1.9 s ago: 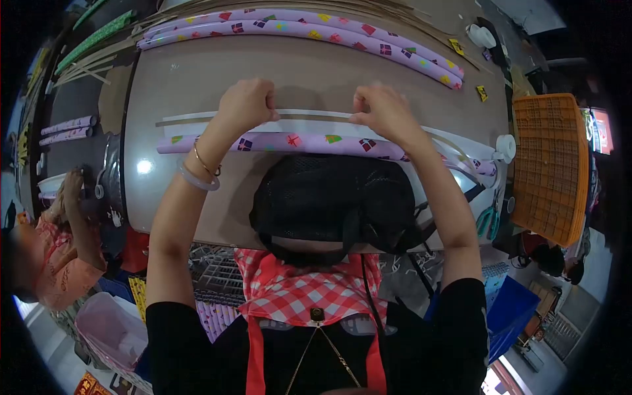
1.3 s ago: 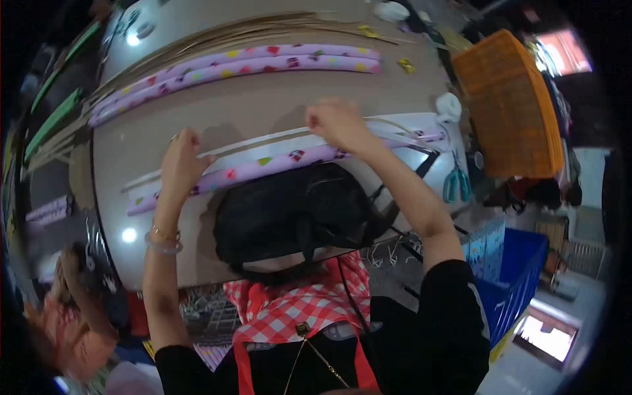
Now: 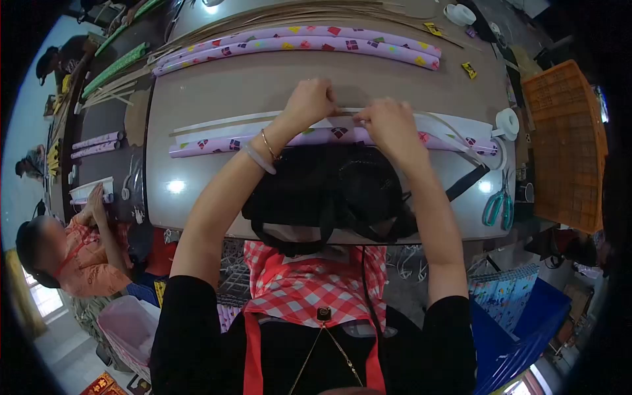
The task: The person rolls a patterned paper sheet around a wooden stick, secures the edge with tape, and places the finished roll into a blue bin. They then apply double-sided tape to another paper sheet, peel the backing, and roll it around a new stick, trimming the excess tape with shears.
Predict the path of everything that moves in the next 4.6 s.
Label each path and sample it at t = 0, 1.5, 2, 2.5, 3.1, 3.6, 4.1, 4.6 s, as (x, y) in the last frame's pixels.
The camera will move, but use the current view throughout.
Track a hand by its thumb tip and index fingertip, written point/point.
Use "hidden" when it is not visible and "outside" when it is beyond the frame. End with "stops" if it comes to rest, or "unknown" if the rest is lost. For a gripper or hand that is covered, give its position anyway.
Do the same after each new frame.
purple patterned wrapping paper roll: (334, 134) (325, 132) (318, 136) (320, 133) (320, 133) (316, 134) stops
thin flat brown stick: (336, 114) (324, 114) (322, 114) (328, 114) (328, 115) (323, 114) stops
white tape backing strip: (459, 133) (450, 128) (474, 130) (496, 118) (481, 115) stops
left hand: (339, 111)/(329, 101) (371, 113)/(374, 115) stops
right hand: (369, 121)/(361, 120) (429, 103)/(428, 106) (451, 111)/(450, 106) (500, 109)/(499, 109) (425, 117)/(423, 105) (419, 122)/(423, 113) (419, 119)/(423, 113) (424, 118)/(427, 115)

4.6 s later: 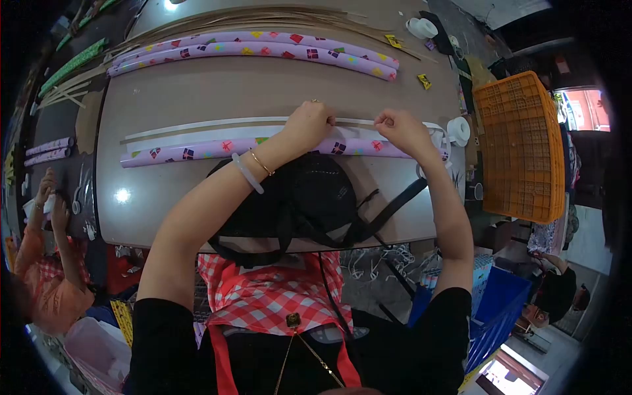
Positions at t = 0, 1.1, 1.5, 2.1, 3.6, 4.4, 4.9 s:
purple patterned wrapping paper roll: (269, 142) (268, 143) (271, 142) (290, 138) (309, 142) (295, 145) (300, 147)
thin flat brown stick: (276, 123) (276, 124) (280, 123) (291, 123) (296, 122) (296, 123) (289, 123)
left hand: (328, 124)/(330, 123) (327, 122)/(329, 124) (327, 124)/(328, 125) (362, 128)/(363, 126) (308, 130)/(318, 131) (282, 133)/(293, 131) (339, 137)/(347, 135)
right hand: (379, 128)/(381, 124) (385, 128)/(385, 125) (385, 126)/(386, 124) (382, 128)/(385, 125) (396, 138)/(399, 130) (347, 161)/(349, 144) (348, 162)/(351, 144)

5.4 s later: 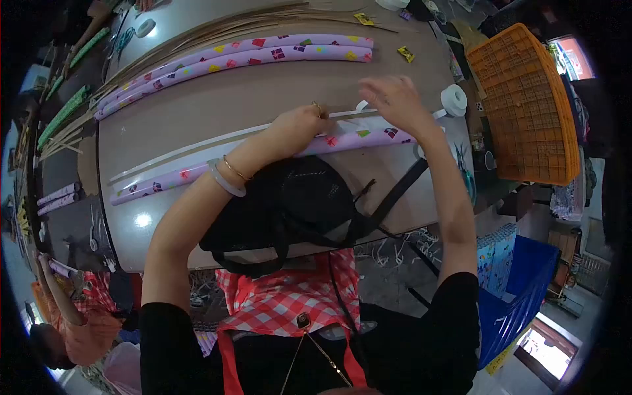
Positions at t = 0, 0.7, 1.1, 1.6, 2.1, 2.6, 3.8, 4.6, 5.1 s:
purple patterned wrapping paper roll: (272, 152) (271, 153) (272, 152) (271, 151) (259, 154) (256, 153) (254, 153) (268, 148) (272, 151)
white tape backing strip: (405, 105) (406, 101) (416, 101) (426, 97) (413, 94) (421, 95) (416, 91) (424, 93) (433, 95)
left hand: (317, 130)/(331, 126) (311, 131)/(333, 124) (315, 130)/(334, 125) (325, 132)/(330, 126) (316, 132)/(330, 126) (322, 133)/(330, 128) (311, 134)/(332, 126) (335, 118)/(337, 121) (353, 120)/(362, 120)
right hand: (365, 94)/(364, 86) (405, 98)/(404, 89) (424, 95)/(419, 88) (437, 90)/(436, 84) (369, 124)/(359, 113) (371, 117)/(375, 109) (371, 115)/(376, 113) (373, 113)/(374, 111) (377, 111)/(382, 110)

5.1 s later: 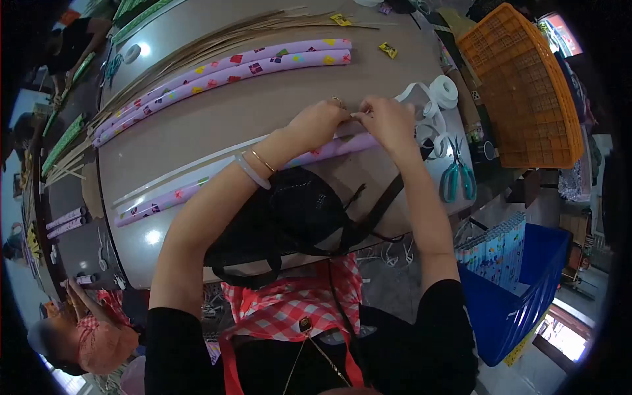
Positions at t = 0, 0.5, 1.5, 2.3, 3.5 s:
purple patterned wrapping paper roll: (259, 165) (262, 160) (264, 159) (271, 159) (270, 160)
white tape backing strip: (409, 90) (408, 89) (403, 93) (422, 87) hidden
left hand: (337, 125)/(347, 124) (337, 131)/(347, 127) (348, 127)/(364, 124) (345, 132)/(360, 126) (343, 133)/(359, 125)
right hand: (360, 114)/(366, 112) (380, 104)/(387, 103) (394, 99)/(399, 93) (422, 85)/(427, 79) (412, 156)/(413, 141)

